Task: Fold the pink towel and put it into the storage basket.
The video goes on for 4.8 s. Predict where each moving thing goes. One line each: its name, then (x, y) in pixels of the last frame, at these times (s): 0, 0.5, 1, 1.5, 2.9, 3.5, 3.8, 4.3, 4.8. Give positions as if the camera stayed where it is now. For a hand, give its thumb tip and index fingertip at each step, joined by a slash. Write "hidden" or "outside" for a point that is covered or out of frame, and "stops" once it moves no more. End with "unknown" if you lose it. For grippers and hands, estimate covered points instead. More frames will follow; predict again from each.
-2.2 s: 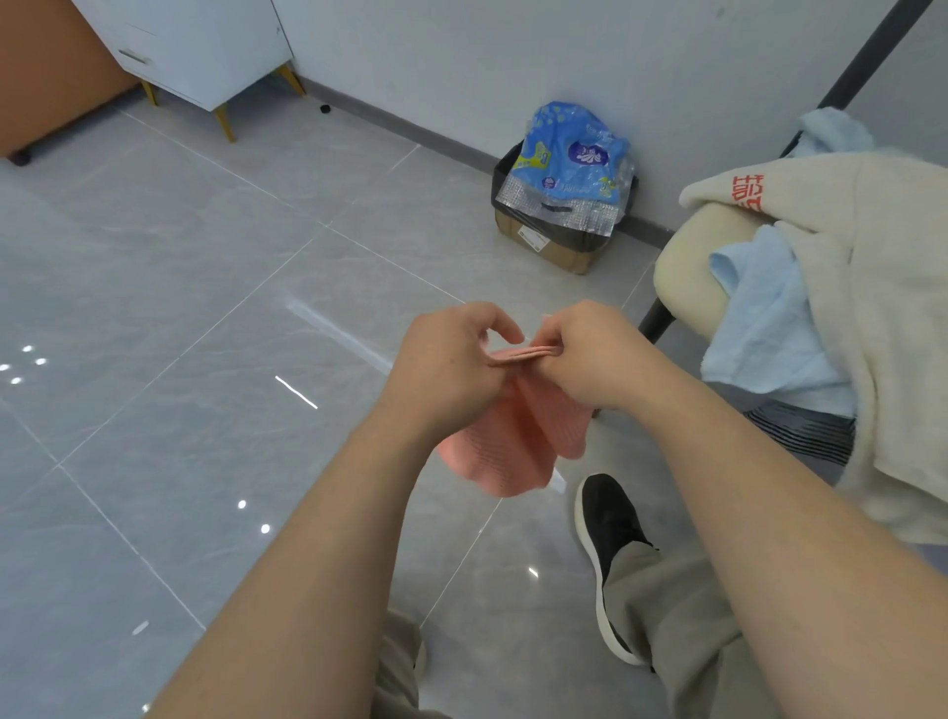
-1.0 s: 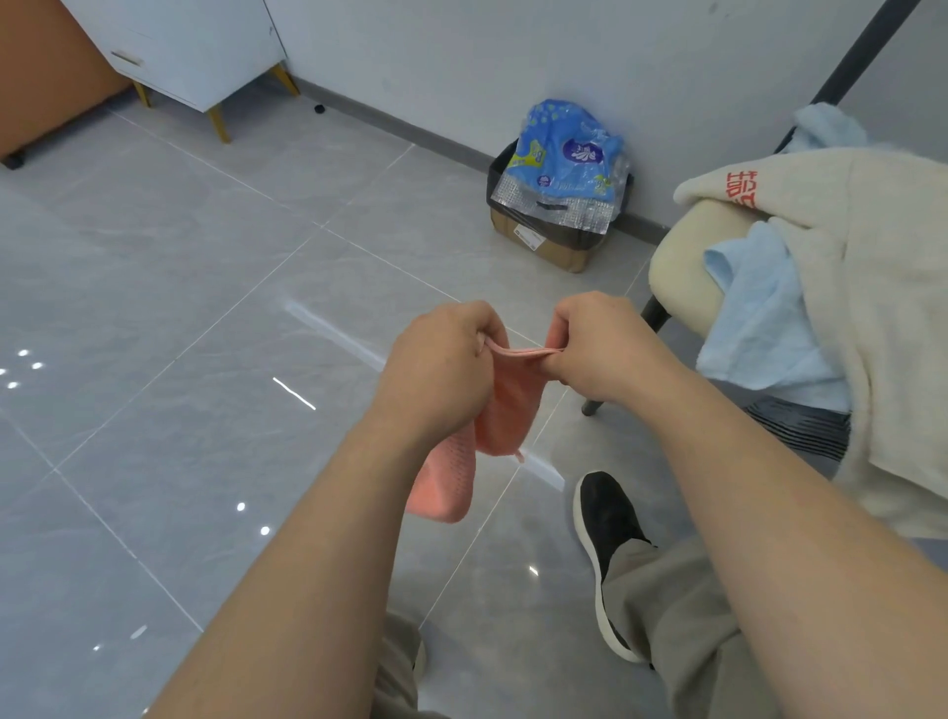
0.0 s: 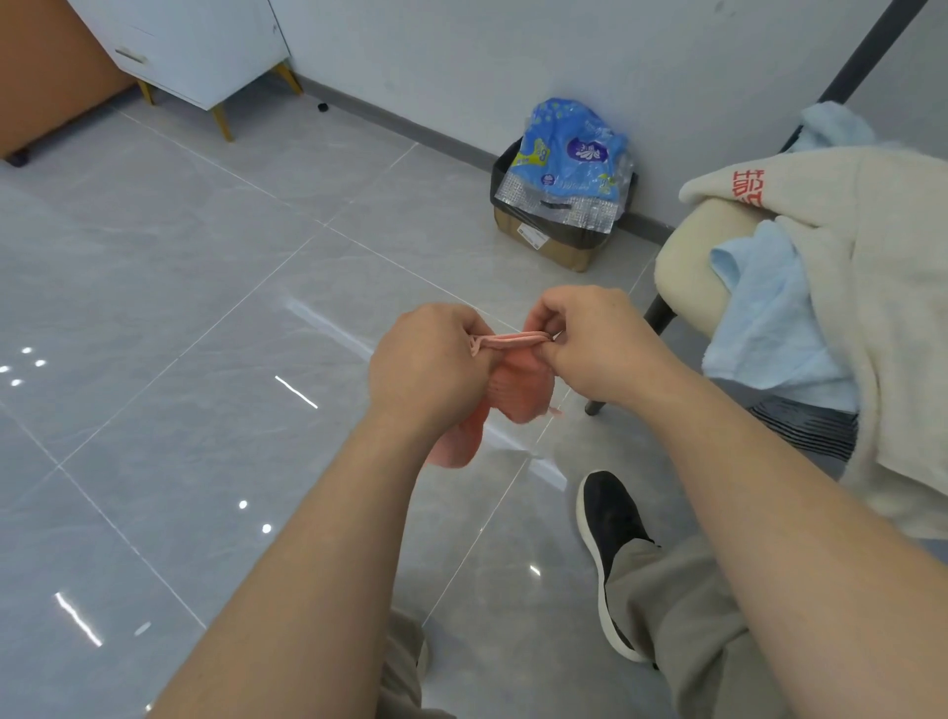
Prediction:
pink towel: (501, 391) (495, 401) (489, 383) (443, 441) (474, 478) (495, 409) (489, 389) (497, 449) (465, 423)
left hand: (496, 344)/(489, 347) (502, 348)/(487, 346) (368, 373)/(382, 350) (311, 416)/(325, 411) (363, 487)/(337, 493) (431, 374)/(415, 404) (469, 392)/(463, 362) (518, 411)/(497, 380) (391, 388)/(428, 350)
right hand: (539, 343)/(522, 337) (519, 355)/(525, 348) (615, 336)/(622, 330) (597, 370)/(605, 355) (589, 454)/(624, 420) (545, 371)/(556, 342) (510, 383)/(491, 384) (496, 385)/(510, 384) (532, 417)/(551, 408)

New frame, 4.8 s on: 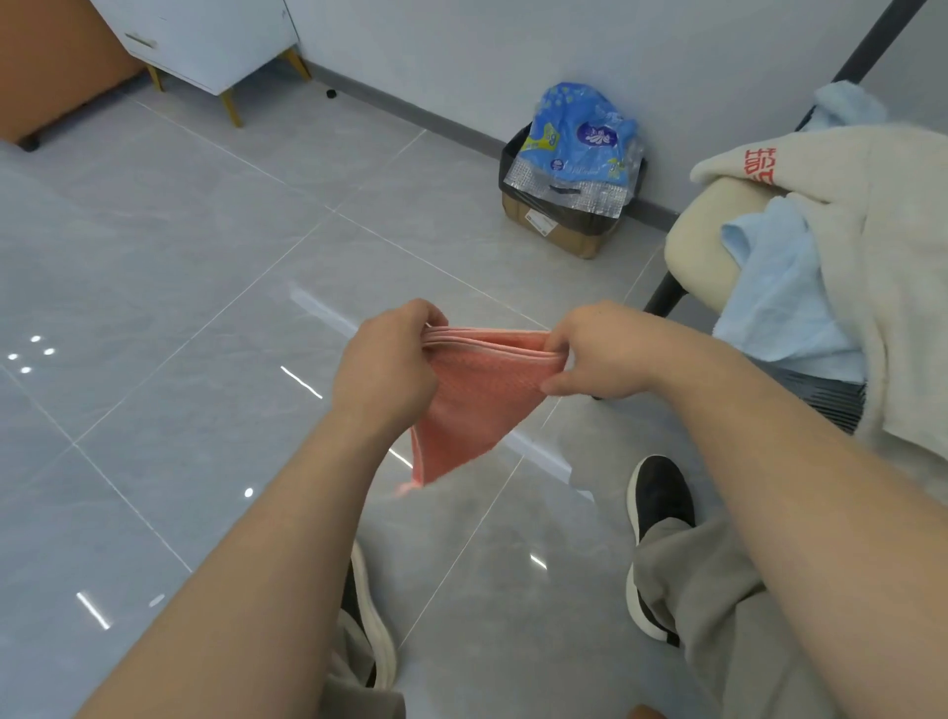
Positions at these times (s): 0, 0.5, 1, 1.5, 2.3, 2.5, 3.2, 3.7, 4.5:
pink towel: (477, 391) (490, 384) (491, 360) (513, 387) (543, 324) (555, 332) (533, 335) (548, 327) (505, 339)
left hand: (405, 356)/(442, 320) (400, 354)/(427, 333) (460, 309)/(453, 300) (487, 392)/(473, 375) (444, 428)/(431, 365) (404, 425)/(436, 380) (359, 426)/(380, 422) (369, 415)/(395, 407) (352, 317)/(334, 333)
right hand: (543, 386)/(561, 378) (533, 330)/(526, 295) (528, 347)/(516, 299) (529, 288)/(518, 281) (669, 195)/(659, 191) (687, 207)/(679, 208) (649, 206)/(646, 201) (672, 198)/(670, 191) (663, 219)/(658, 233)

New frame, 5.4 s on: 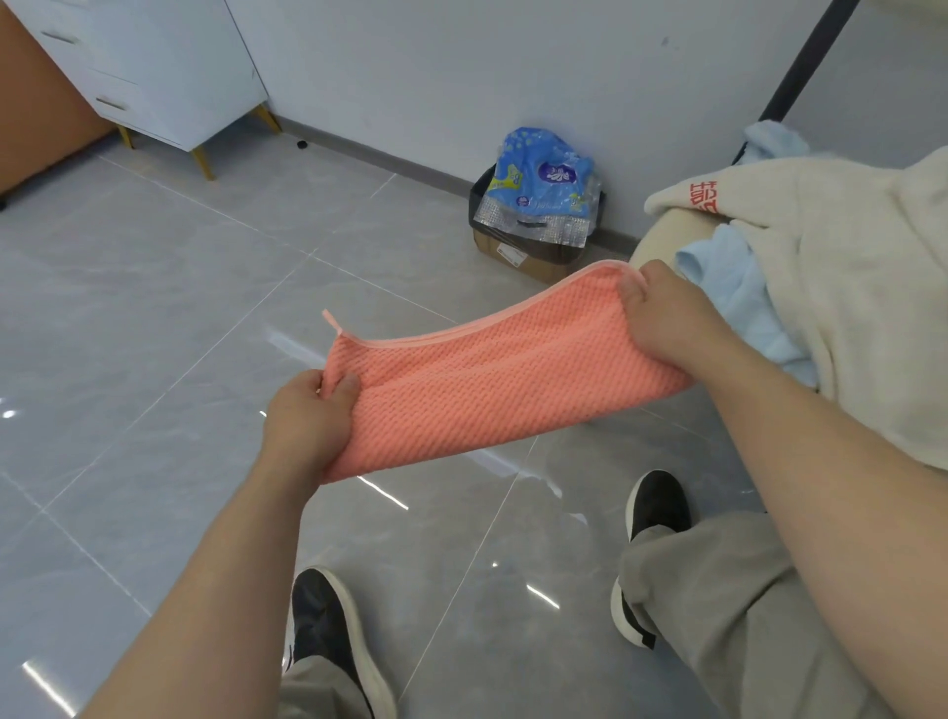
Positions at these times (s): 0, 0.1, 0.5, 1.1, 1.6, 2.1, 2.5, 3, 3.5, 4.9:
pink towel: (496, 377) (495, 384) (492, 404) (468, 364) (479, 399) (480, 405) (491, 462) (495, 449) (486, 423) outside
left hand: (351, 370)/(350, 386) (349, 371)/(353, 388) (395, 382)/(401, 386) (432, 394)/(472, 354) (463, 381)/(451, 364) (454, 368)/(454, 373) (469, 395)/(441, 366) (464, 407)/(471, 422) (452, 396)/(448, 400) outside
right hand: (624, 269)/(633, 288) (621, 268)/(630, 283) (556, 301)/(562, 274) (439, 385)/(463, 356) (493, 371)/(483, 325) (482, 377)/(478, 326) (528, 390)/(484, 367) (520, 350)/(507, 353) (514, 402)/(506, 409) outside

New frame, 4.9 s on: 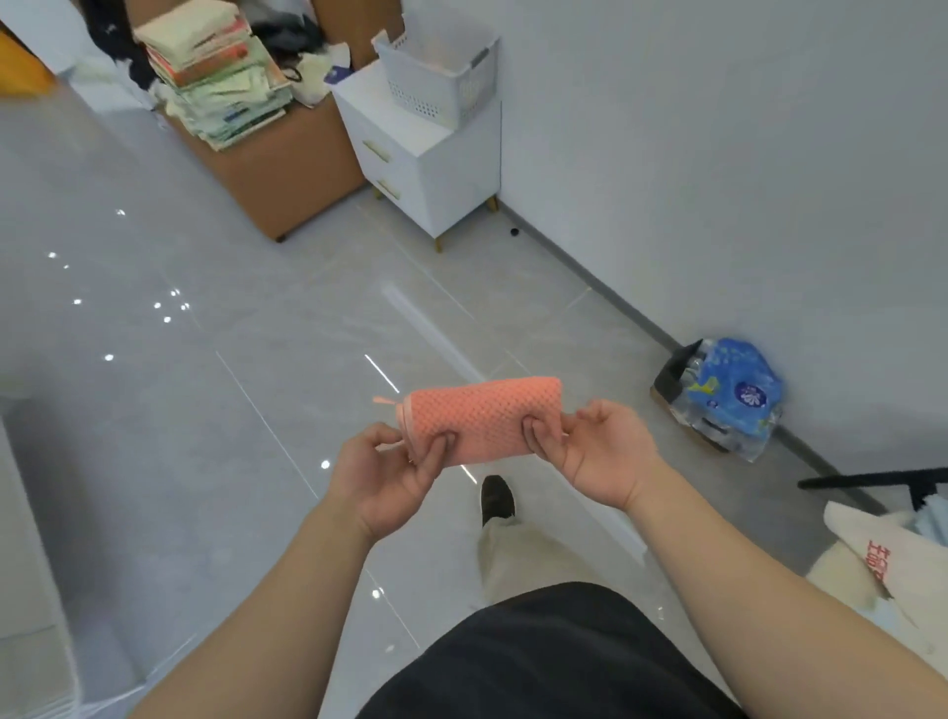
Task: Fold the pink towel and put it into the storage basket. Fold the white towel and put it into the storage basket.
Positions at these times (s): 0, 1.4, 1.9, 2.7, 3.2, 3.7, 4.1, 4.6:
pink towel: (481, 418) (414, 42) (412, 71) (415, 78) (413, 57) stops
left hand: (431, 447)/(445, 431) (384, 10)/(377, 14) (409, 39)/(412, 39) (398, 55)/(404, 62) (397, 35)/(400, 40) outside outside (567, 213)/(563, 215)
right hand: (560, 430)/(526, 416) (419, 9)/(421, 24) (420, 46)/(424, 59) (429, 57)/(413, 50) (422, 31)/(415, 36) outside (486, 13)/(485, 12) (545, 268)/(555, 252)

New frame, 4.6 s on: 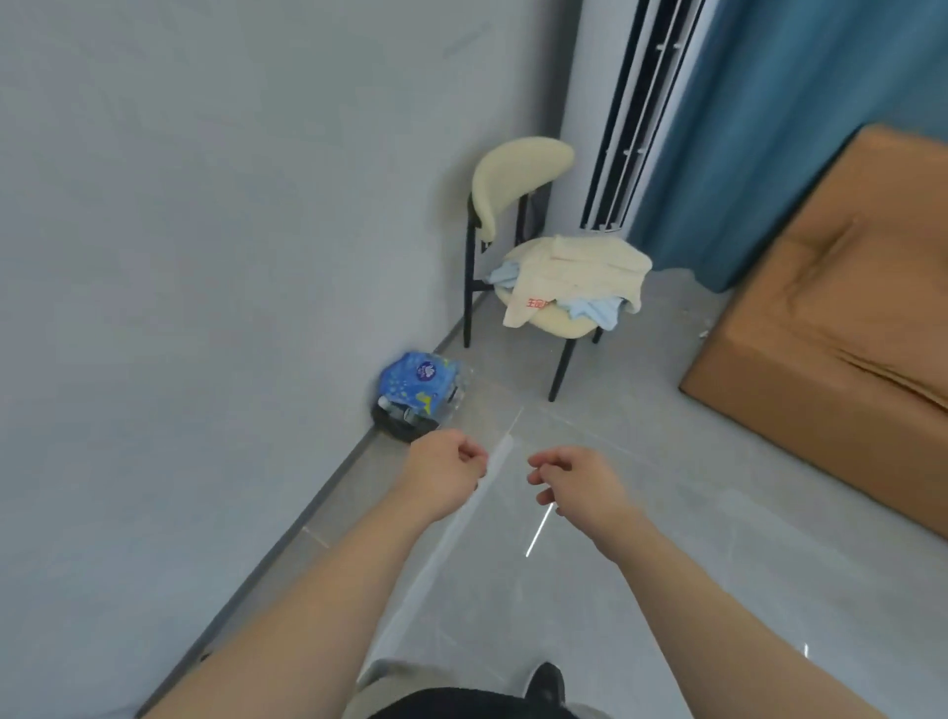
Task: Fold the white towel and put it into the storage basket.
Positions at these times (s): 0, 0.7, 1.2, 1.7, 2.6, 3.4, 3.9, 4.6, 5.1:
white towel with red print: (573, 271) (573, 271) (573, 271) (581, 263) (671, 198) (643, 351) (669, 377) (655, 358) (672, 349)
left hand: (481, 462)/(485, 466) (609, 227)/(613, 229) (611, 215)/(613, 216) (642, 225)/(638, 229) (757, 134)/(751, 141) (723, 322)/(729, 326) (764, 326)/(748, 321) (759, 376)/(756, 371) (766, 339)/(776, 343)
right hand: (551, 470)/(529, 466) (682, 222)/(672, 224) (639, 212)/(633, 216) (631, 222)/(629, 230) (772, 71)/(767, 44) (707, 285)/(712, 269) (703, 297)/(695, 292) (699, 256)/(704, 263) (699, 266)/(680, 265)

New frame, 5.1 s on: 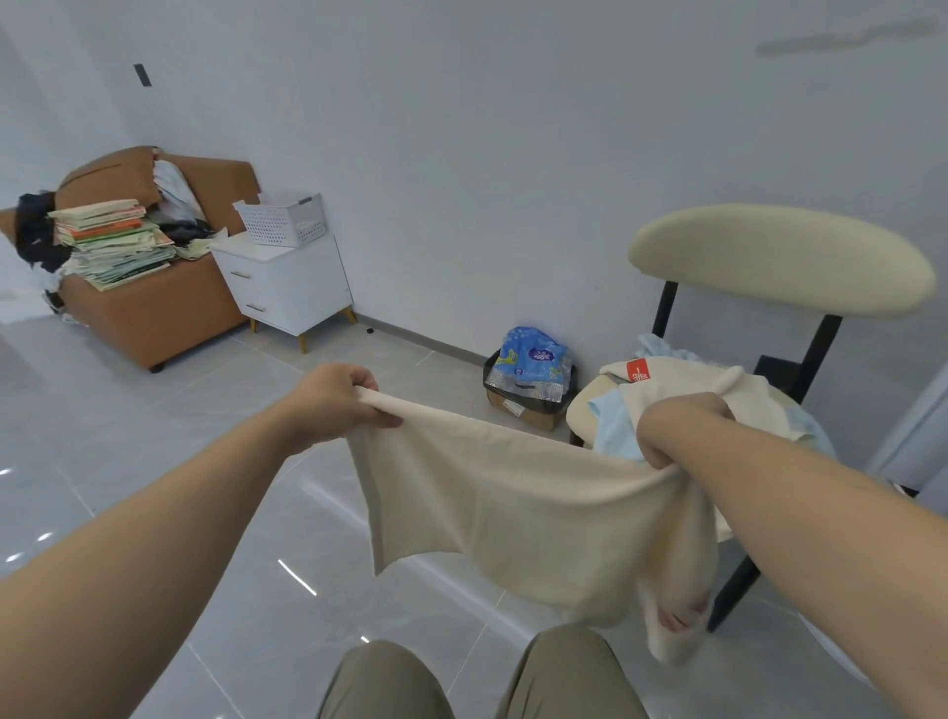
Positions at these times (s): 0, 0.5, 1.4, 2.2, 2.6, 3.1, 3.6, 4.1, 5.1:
white towel with red print: (533, 511) (504, 497) (486, 475) (539, 486) (574, 447) (571, 420) (582, 411) (555, 391) (541, 478)
left hand: (398, 425)/(372, 411) (462, 388)/(433, 407) (453, 363)/(439, 376) (471, 437)/(494, 430) (433, 455)/(457, 458) (445, 478)/(458, 472) (488, 466)/(500, 467) (613, 493)/(566, 487) (446, 421)/(437, 419)
right hand: (657, 452)/(660, 432) (576, 373)/(589, 383) (624, 418)/(617, 404) (674, 395)/(670, 389) (655, 364)/(643, 372) (635, 306)/(622, 326) (566, 298)/(598, 345) (588, 279)/(573, 306) (699, 378)/(682, 375)

